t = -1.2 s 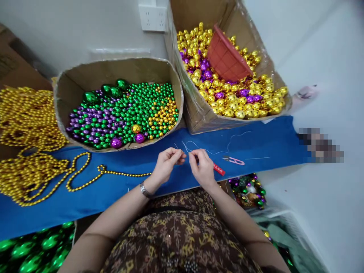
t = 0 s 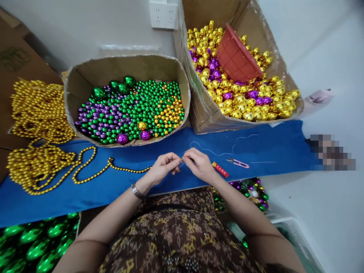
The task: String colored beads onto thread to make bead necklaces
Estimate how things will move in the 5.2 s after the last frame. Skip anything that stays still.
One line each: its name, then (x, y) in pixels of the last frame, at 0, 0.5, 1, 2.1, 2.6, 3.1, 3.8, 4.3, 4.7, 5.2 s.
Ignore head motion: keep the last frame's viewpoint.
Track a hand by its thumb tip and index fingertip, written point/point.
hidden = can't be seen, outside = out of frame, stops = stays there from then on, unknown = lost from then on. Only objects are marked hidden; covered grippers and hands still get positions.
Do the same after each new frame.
gold bead strand: (128, 171) (127, 170) (127, 170) (128, 171) (129, 171) (118, 177) (135, 172) (150, 181) (150, 182) (142, 185)
white thread: (195, 144) (194, 143) (193, 143) (194, 144) (197, 143) (196, 145) (197, 144) (200, 149) (201, 148) (198, 150)
left hand: (181, 160)/(179, 164) (179, 160)/(179, 162) (177, 159)/(176, 164) (178, 163)/(180, 163) (178, 160)/(179, 165) (172, 167)/(175, 162) (174, 169)/(175, 167) (138, 186)/(138, 183) (136, 187)/(138, 183) (130, 186)/(133, 186)
right hand: (184, 158)/(184, 161) (179, 164)/(176, 164) (183, 161)/(180, 162) (180, 161)/(177, 160) (195, 145)/(195, 148) (180, 162)/(177, 159) (193, 156)/(194, 158) (206, 172)/(209, 174) (203, 171)/(206, 173) (203, 173)/(206, 175)

